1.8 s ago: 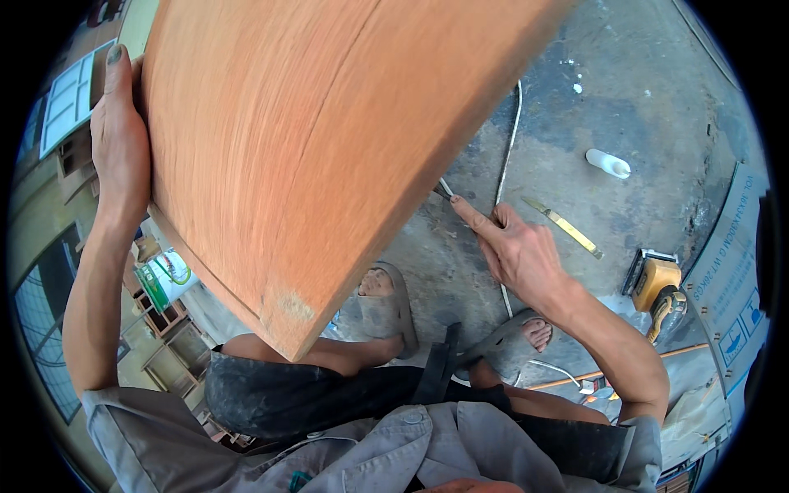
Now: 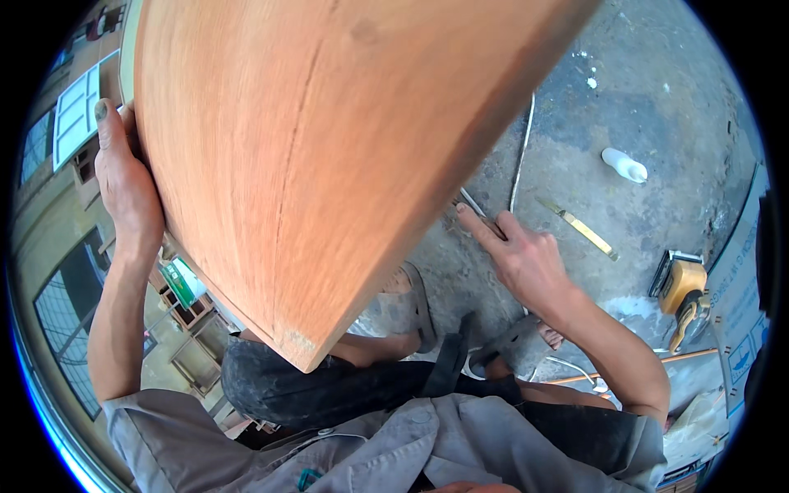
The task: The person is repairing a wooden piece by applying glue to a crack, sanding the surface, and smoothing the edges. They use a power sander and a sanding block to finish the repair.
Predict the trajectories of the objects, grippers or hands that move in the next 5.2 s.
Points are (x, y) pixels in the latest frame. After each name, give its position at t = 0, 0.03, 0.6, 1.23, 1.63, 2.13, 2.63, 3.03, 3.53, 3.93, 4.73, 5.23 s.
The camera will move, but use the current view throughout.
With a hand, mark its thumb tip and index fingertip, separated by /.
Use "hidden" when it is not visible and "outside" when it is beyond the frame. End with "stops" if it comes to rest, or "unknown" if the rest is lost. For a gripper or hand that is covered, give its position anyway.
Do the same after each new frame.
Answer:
wooden cabinet-like furniture piece: (314, 142) (308, 141) (308, 141) outside (250, 46) (258, 19) (243, 20) (250, 32) (197, 103) (206, 89) outside (449, 101)
chisel with brown handle: (485, 219) (482, 217) (475, 209) (533, 264) (560, 292) stops
left hand: (102, 112)/(150, 99) (102, 113)/(151, 98) (103, 109)/(140, 95) (139, 58)/(217, 57) (158, 56)/(253, 46) (183, 44)/(343, 8) (278, 179)/(375, 82) (314, 231)/(378, 87) (330, 306)/(334, 114) (296, 278)/(343, 106) (288, 236)/(300, 136) (358, 225)/(350, 215)
right hand: (499, 248)/(465, 209) (496, 243)/(462, 204) (506, 248)/(473, 209) (567, 274)/(570, 247) (411, 211)/(444, 107) unknown

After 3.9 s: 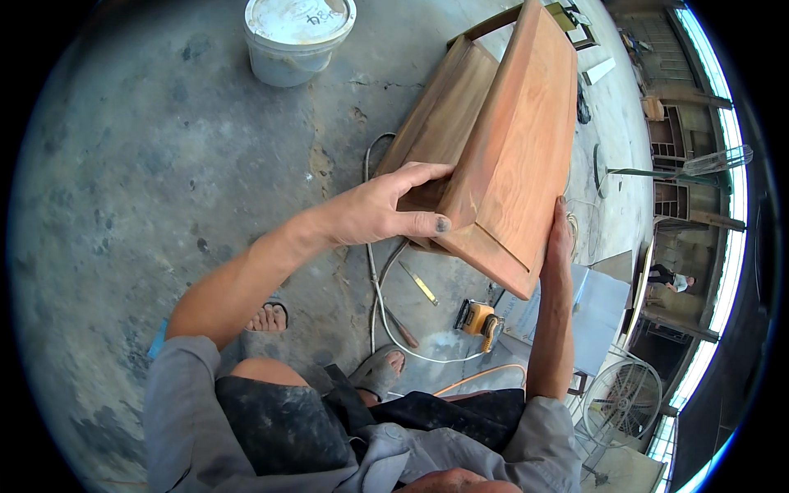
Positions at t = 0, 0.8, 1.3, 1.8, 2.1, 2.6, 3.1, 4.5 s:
wooden cabinet-like furniture piece: (505, 154) (498, 164) (469, 190) (499, 147) stops
left hand: (445, 233)/(446, 171) (407, 211)/(418, 163) (238, 254)/(230, 242) (229, 233)/(227, 227) (248, 239)/(246, 238) (248, 228)/(247, 222) (406, 238)/(419, 209) (389, 245)/(428, 230)
right hand: (561, 199)/(536, 198) (559, 198)/(541, 194) (549, 195)/(528, 192) (475, 283)/(474, 285) (451, 291)/(452, 288) (424, 308)/(428, 296) (426, 296)/(428, 284) (420, 295)/(421, 288)

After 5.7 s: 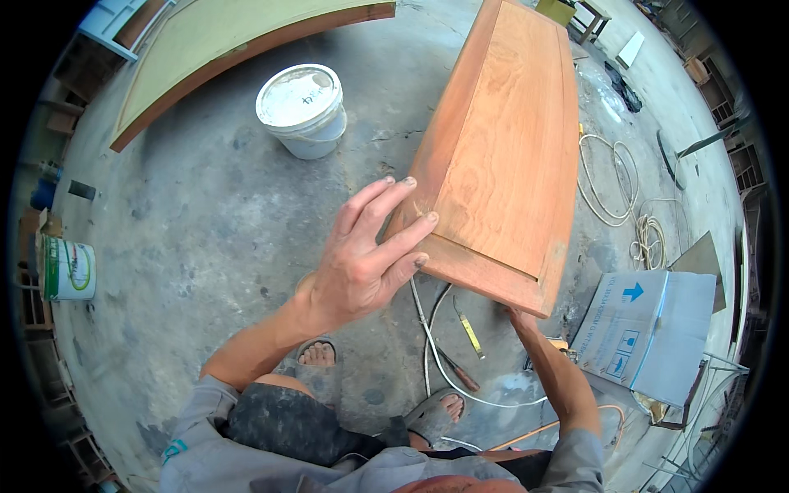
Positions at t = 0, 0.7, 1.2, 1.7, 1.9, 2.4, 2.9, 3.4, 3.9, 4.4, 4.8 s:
white glue bottle: hidden (582, 271) (585, 244) (492, 249) (490, 252) (488, 256) (489, 257) (482, 243) (488, 256) stops
left hand: (421, 257)/(429, 224) (414, 270)/(428, 238) (389, 367)/(409, 359) (366, 396)/(384, 385) (368, 394)/(386, 383) unknown
right hand: (501, 287)/(511, 271) (569, 271)/(575, 264) (581, 258)/(587, 226) (496, 257)/(493, 240) (492, 257)/(491, 246) (486, 255)/(493, 248) (487, 257)/(497, 251) (482, 242)/(494, 239) (487, 255)/(498, 250) (494, 254)/(501, 249) (490, 263)/(495, 250)

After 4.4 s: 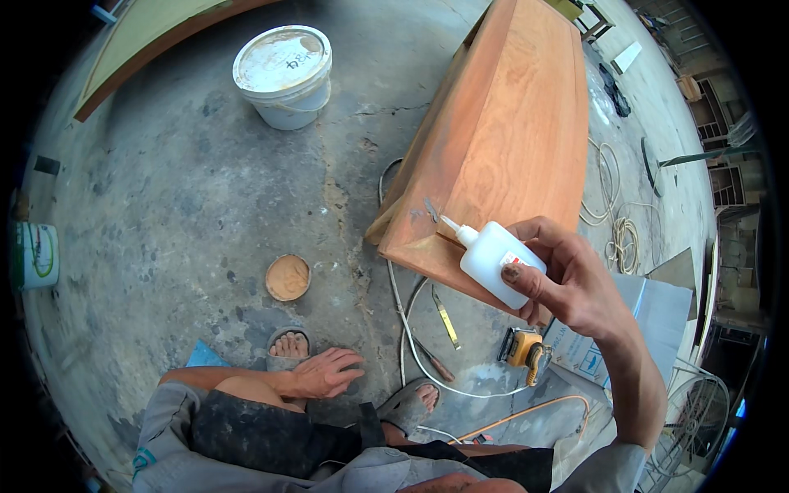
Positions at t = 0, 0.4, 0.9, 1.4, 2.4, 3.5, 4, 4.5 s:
white glue bottle: (501, 263) (497, 266) (442, 313) (431, 313) (425, 316) (471, 352) (473, 344) (475, 351)
left hand: (344, 385)/(362, 373) (345, 385)/(362, 373) (348, 385)/(364, 373) (348, 386)/(365, 373) (348, 381)/(365, 368) (292, 283)/(296, 278) (338, 259)/(341, 250) (377, 240)/(386, 230)
right hand: (506, 265)/(505, 254) (501, 274)/(499, 256) (445, 329)/(447, 304) (434, 323)/(436, 310) (424, 328)/(423, 321) (461, 372)/(469, 345) (461, 367)/(470, 338) (463, 374)/(472, 345)

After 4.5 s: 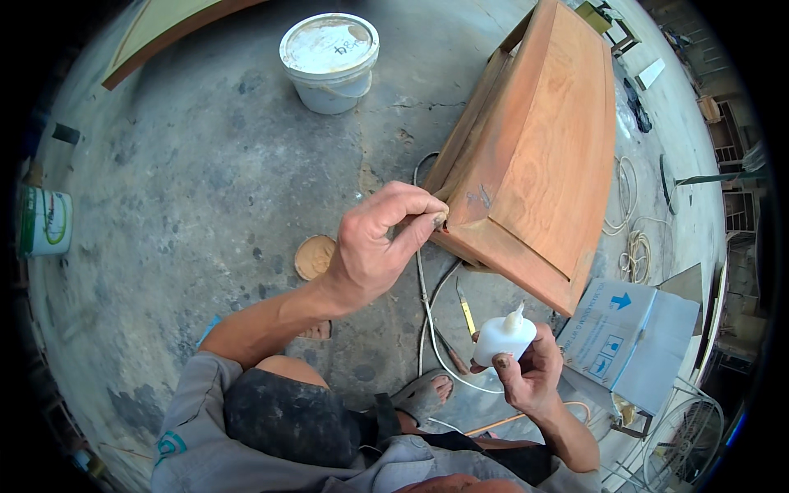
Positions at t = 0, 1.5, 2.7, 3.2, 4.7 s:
white glue bottle: (504, 338) hidden (510, 323) (494, 321) (493, 325)
left hand: (426, 222)/(436, 213) (404, 248)/(441, 216) (317, 266)/(316, 265) (315, 269)/(318, 262) (410, 245)/(444, 221)

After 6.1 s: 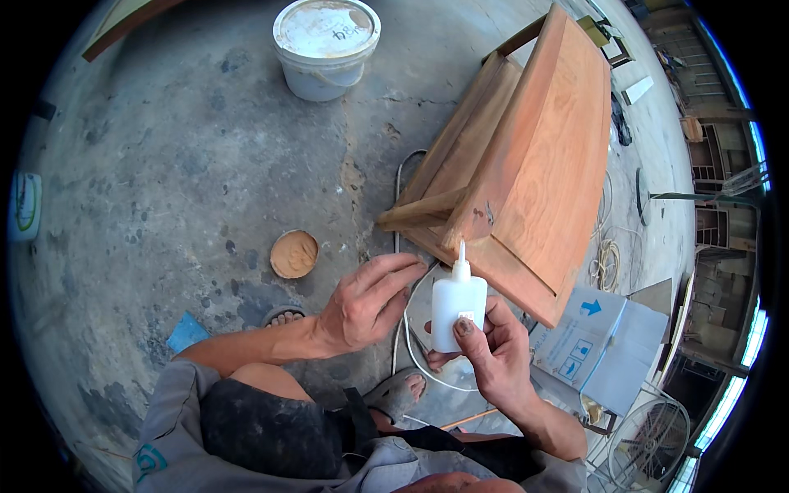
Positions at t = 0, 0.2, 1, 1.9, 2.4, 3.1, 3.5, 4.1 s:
white glue bottle: (459, 311) (456, 311) (454, 313) (450, 316) (451, 312) (503, 334) (518, 330) (521, 325)
right hand: (461, 322)/(453, 311) (460, 317)/(449, 309) (460, 318)/(445, 312) (455, 320)/(441, 314) (458, 316)/(439, 312) (499, 352)/(505, 310) (513, 351)/(520, 307) (515, 345)/(520, 310)

